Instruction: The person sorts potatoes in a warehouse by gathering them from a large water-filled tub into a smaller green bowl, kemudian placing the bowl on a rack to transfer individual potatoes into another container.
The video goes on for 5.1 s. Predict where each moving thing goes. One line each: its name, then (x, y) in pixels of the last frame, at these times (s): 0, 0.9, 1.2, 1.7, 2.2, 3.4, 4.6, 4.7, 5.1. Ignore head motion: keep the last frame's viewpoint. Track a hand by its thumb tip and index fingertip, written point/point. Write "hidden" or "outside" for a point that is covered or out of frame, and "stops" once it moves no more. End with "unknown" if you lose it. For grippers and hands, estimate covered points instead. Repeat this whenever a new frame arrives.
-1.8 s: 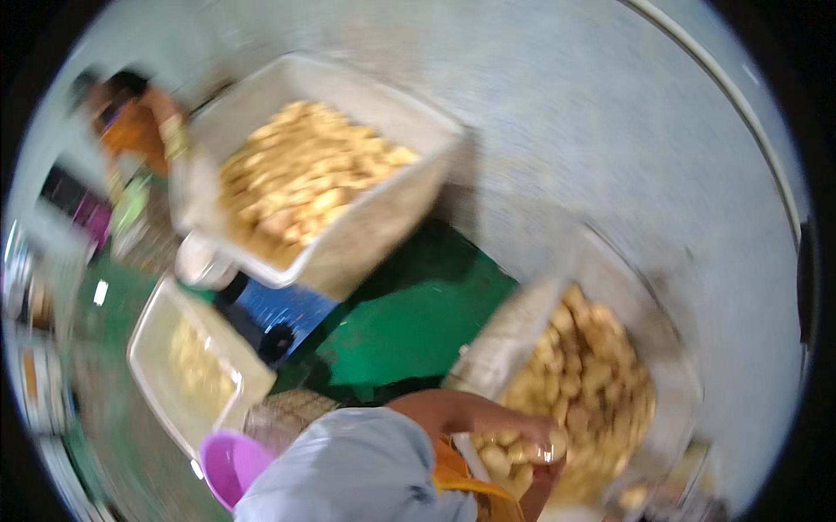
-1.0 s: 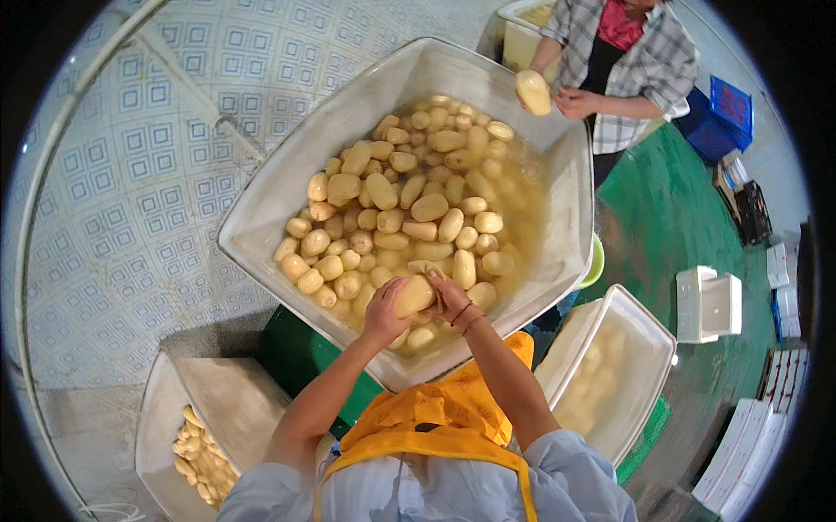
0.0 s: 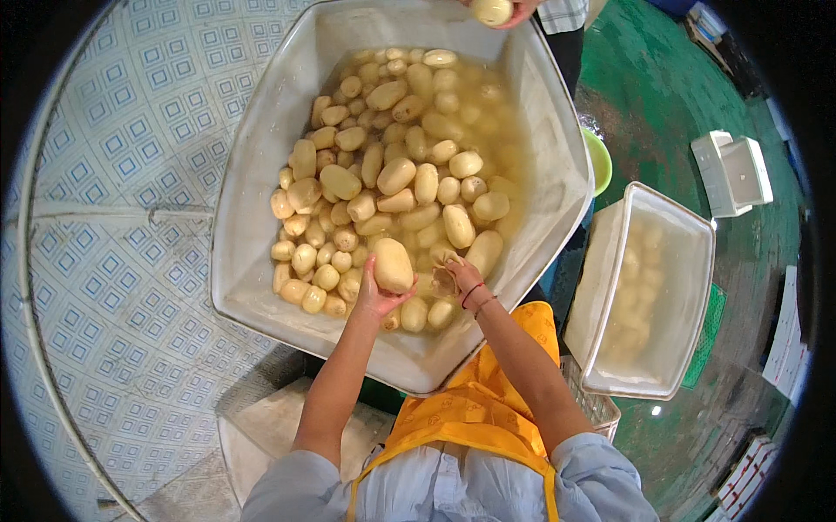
peeled oval tuber: (392, 265) (425, 270) (603, 318) (624, 332) (639, 345) hidden hidden hidden hidden
small beige scrubbing rag: (444, 277) hidden hidden hidden hidden (393, 315) (416, 351) stops
white slatted plastic crate: (588, 405) (588, 405) (588, 405) (588, 405) (588, 405) (554, 425) (523, 420) (513, 415) (483, 401)
left hand: (372, 255)/(395, 258) (406, 242)/(405, 238) (582, 281)/(573, 282) (621, 328)/(611, 315) (611, 309)/(605, 301) (404, 304)/(405, 296) (414, 344)/(417, 339) stops
right hand: (448, 262)/(443, 254) (410, 317)/(410, 315) (394, 306)/(393, 298) (401, 321)/(396, 306) (377, 302)/(375, 289) (515, 443)/(527, 442) (468, 406)/(481, 412) (456, 398)/(469, 404) (431, 383)/(436, 383)

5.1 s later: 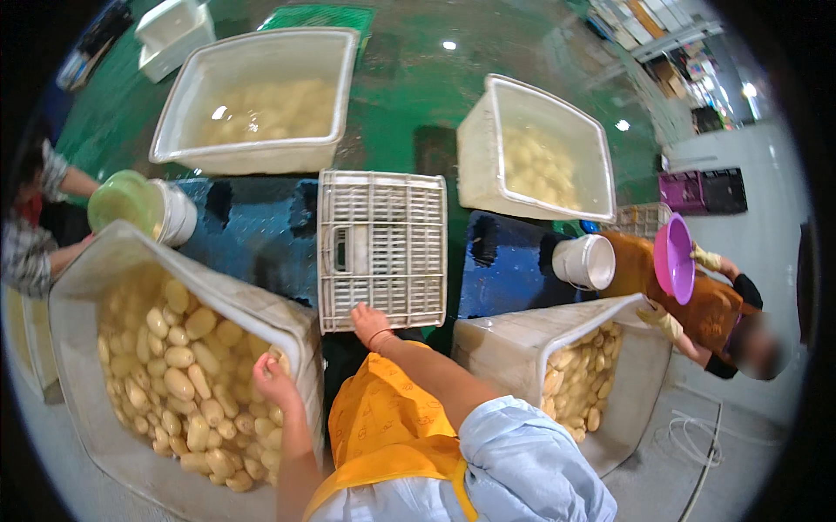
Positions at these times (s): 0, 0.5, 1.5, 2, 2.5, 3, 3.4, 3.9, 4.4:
small beige scrubbing rag: (277, 359) hidden hidden hidden (263, 355) (282, 360) (261, 352) (247, 347) (235, 341)
green plastic colander bowl: (125, 206) (125, 206) (125, 206) (134, 262) (199, 387) (223, 363) (241, 365) (297, 345) (298, 316)
green plastic colander bowl: hidden hidden hidden (109, 294) (195, 411) (221, 396) (206, 354) (175, 296) (180, 306)
left hand: (270, 360)/(267, 355) (245, 358)/(244, 352) (124, 366)/(149, 354) (146, 337)/(153, 325) (233, 428)/(240, 409) (268, 427)/(266, 410) (260, 445)/(253, 423) (291, 417)/(302, 411) (296, 382)/(304, 372)
right hand: (358, 322)/(357, 316) (402, 318)/(400, 315) (177, 314)/(183, 311) (164, 359)/(165, 316) (250, 339)/(247, 344) (254, 361)/(262, 358) (241, 353)/(245, 347) (202, 303)/(206, 294) (223, 362)/(234, 342)

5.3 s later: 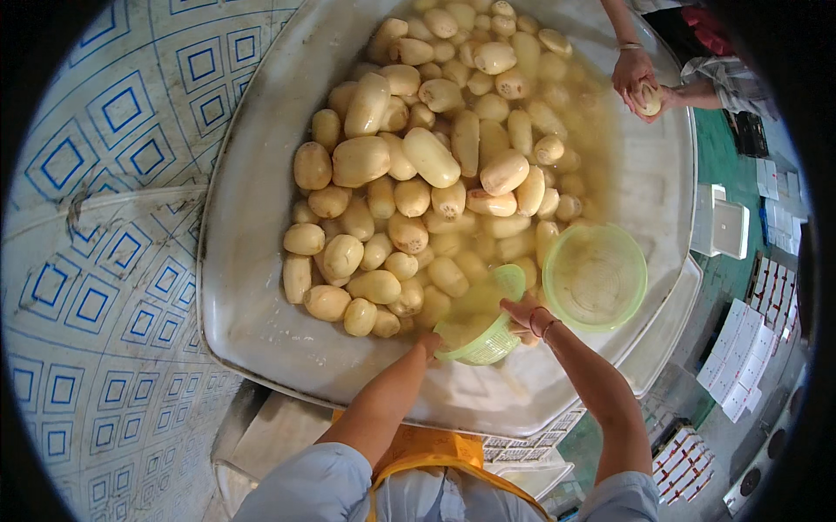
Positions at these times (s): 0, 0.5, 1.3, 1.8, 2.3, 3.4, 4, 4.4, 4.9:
small beige scrubbing rag: (525, 331) (535, 333) (535, 320) (544, 324) (548, 328) (549, 336) stops
green plastic colander bowl: (481, 317) (486, 316) (492, 315) (502, 318) (500, 318) (500, 319) (505, 303) (496, 304) (490, 303)
green plastic colander bowl: (594, 275) (594, 275) (594, 275) (594, 275) (594, 275) (594, 275) (594, 275) (589, 272) (574, 263)
plump tan peeled tuber: (408, 232) (408, 232) (405, 237) (437, 252) (432, 255) (468, 320) (490, 319) stops
pale oblong peeled tuber: hidden hidden hidden (456, 288) (456, 288) (497, 278) (522, 285) (522, 285) (510, 280)
short peeled tuber: hidden hidden hidden hidden hidden (490, 303) (480, 287) (480, 287) (466, 292)
left hand: (444, 339)/(444, 337) (398, 223)/(386, 223) (412, 228)/(393, 223) (444, 245)/(426, 228) (433, 228)/(433, 236) (486, 308)/(485, 267) (478, 265)/(478, 244) (470, 269)/(467, 245) (470, 270)/(467, 258)
right hand: (502, 304)/(513, 299) (514, 303)/(521, 297) (514, 297)/(522, 301) (527, 301)/(529, 303) (535, 302)/(540, 315) (539, 316)/(533, 304) (547, 289)/(555, 285) (568, 315)/(557, 322) (572, 317)/(573, 319)

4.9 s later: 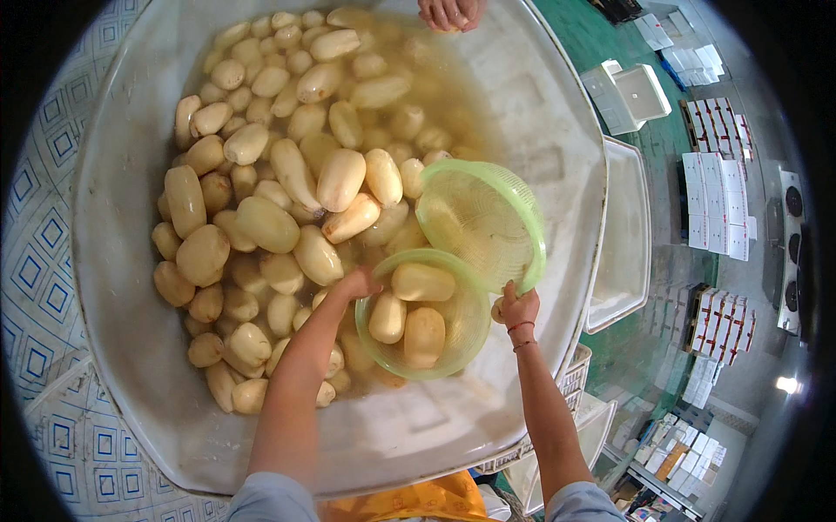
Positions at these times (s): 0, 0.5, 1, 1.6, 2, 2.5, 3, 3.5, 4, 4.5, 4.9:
small beige scrubbing rag: (499, 311) (481, 336) (484, 344) (491, 348) (375, 277) (357, 274) (365, 269) (374, 265) (383, 260) (361, 270) hidden
green plastic colander bowl: (422, 313) (392, 348) (404, 298) (422, 311) stops
green plastic colander bowl: (481, 226) (435, 265) (406, 302) (423, 315) (419, 317) (419, 317) (419, 317) (419, 317) (419, 317) (419, 317) hidden
plump tan peeled tuber: (423, 337) (402, 378) (428, 319) (437, 322) (437, 322) (437, 322) (437, 322) (437, 322) hidden hidden hidden
pale oblong peeled tuber: (423, 282) (387, 317) (383, 279) (389, 295) (389, 295) (389, 295) (389, 295) (389, 295) (389, 295) (389, 295) hidden
short peeled tuber: (387, 317) (358, 365) (385, 333) (408, 342) (408, 342) (408, 342) (408, 342) (408, 342) hidden hidden hidden
rounded peeled tuber: hidden hidden (283, 274) (288, 274) (292, 273) (293, 282) (377, 312) (399, 325) (399, 325) (399, 325) hidden
tapered peeled tuber: (317, 254) (317, 254) (317, 254) (317, 254) (317, 254) (320, 255) (413, 282) (437, 285) (451, 285) stops
long pale peeled tuber: (268, 223) (268, 223) (268, 223) (268, 223) (268, 223) (268, 223) (268, 223) (268, 223) (315, 240) (330, 264) (412, 337)
pinkish tapered tuber: (351, 218) (351, 218) (351, 218) (351, 218) (351, 218) (351, 218) (351, 218) (351, 218) (351, 218) (350, 227) (439, 313)
left hand: (382, 292)/(375, 281) (340, 331)/(347, 313) (354, 307)/(353, 308) (280, 268)/(281, 274) (250, 222)/(273, 255) (288, 249)/(293, 247) (389, 311)/(380, 285) (326, 255)/(291, 238) (310, 239)/(306, 223) (304, 234)/(330, 225) (372, 291)/(386, 287)
right hand: (510, 284)/(514, 284) (481, 309)/(484, 307) (478, 326)/(468, 313) (478, 321)/(483, 311) (350, 269)/(365, 255) (322, 275)/(332, 259) (425, 310)/(432, 284) (425, 277)/(437, 249) (363, 222)/(392, 209) (342, 235)/(363, 223) (426, 319)/(454, 302)

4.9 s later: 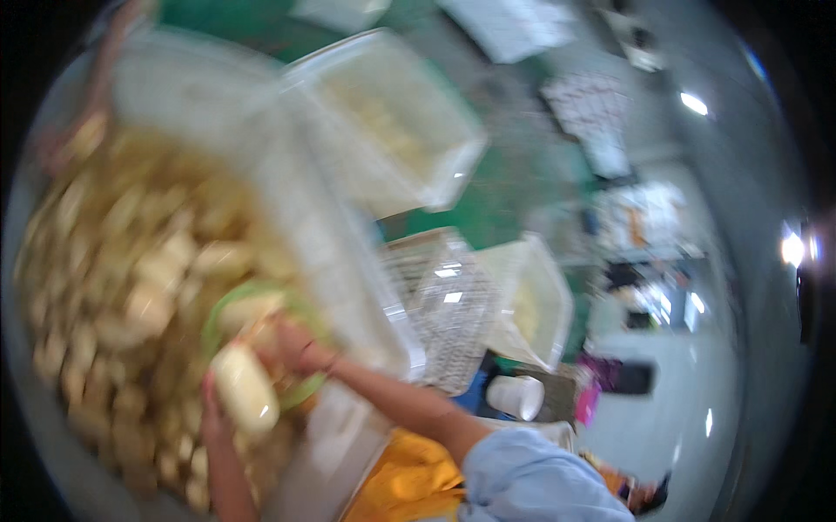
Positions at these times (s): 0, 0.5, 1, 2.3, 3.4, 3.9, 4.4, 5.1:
green plastic colander bowl: (265, 346) (265, 346) (265, 346) (268, 342) (255, 351) (259, 346) (222, 350) (473, 290)
green plastic colander bowl: hidden hidden hidden (268, 347) hidden (256, 351) (213, 351) (455, 289)
long pale peeled tuber: (244, 388) (200, 341) (205, 349) hidden hidden (193, 345) (113, 300) (460, 225)
pinkish tapered tuber: (259, 342) (268, 363) (258, 368) (256, 366) hidden (279, 367) (233, 381) (473, 318)
large thick peeled tuber: hidden hidden hidden (201, 333) hidden (225, 355) (143, 340) (471, 255)
left hand: (201, 379)/(216, 359) (187, 323)/(174, 311) (182, 327)/(168, 313) (196, 343)/(169, 318) unknown
right hand: (256, 355)/(269, 317) (268, 371)/(284, 334) (275, 384)/(282, 345) (286, 382)/(298, 353) (281, 348)/(282, 348) (302, 328)/(311, 327) (303, 332)/(310, 340) (516, 302)/(505, 303)

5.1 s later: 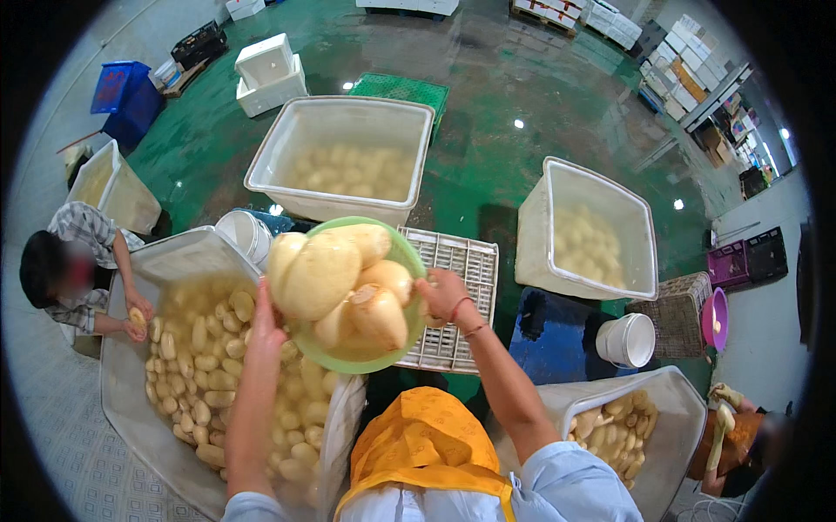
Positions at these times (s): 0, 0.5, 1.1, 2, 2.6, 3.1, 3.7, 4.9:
green plastic colander bowl: (355, 295) (443, 294) (450, 290) (450, 288) (451, 288) (479, 271) (489, 233) (489, 237)
green plastic colander bowl: (355, 298) (442, 296) (448, 292) (447, 290) (449, 290) (477, 272) (489, 235) (490, 239)
long pale peeled tuber: (285, 268) (392, 263) (406, 248) (404, 241) (411, 242) (440, 231) (442, 212) (454, 216)
pinkish tapered tuber: (376, 316) (454, 313) (460, 303) (471, 292) (476, 288) (500, 266) (509, 231) (514, 237)
large thick peeled tuber: (320, 275) (427, 276) (434, 265) (434, 258) (441, 260) (469, 242) (473, 219) (487, 220)
left hand: (261, 278)/(290, 278) (375, 266)/(390, 269) (397, 258)/(383, 249) (407, 255)/(397, 238) (416, 256)/(402, 236) (443, 244)/(429, 226) (443, 227)/(431, 208) (459, 204)/(439, 204)
right hand: (416, 282)/(422, 284) (486, 294)/(487, 296) (496, 281)/(495, 285) (482, 285)/(482, 284) (488, 283)/(488, 285) (496, 267)/(511, 261) (506, 240)/(521, 228) (528, 239)/(527, 236)

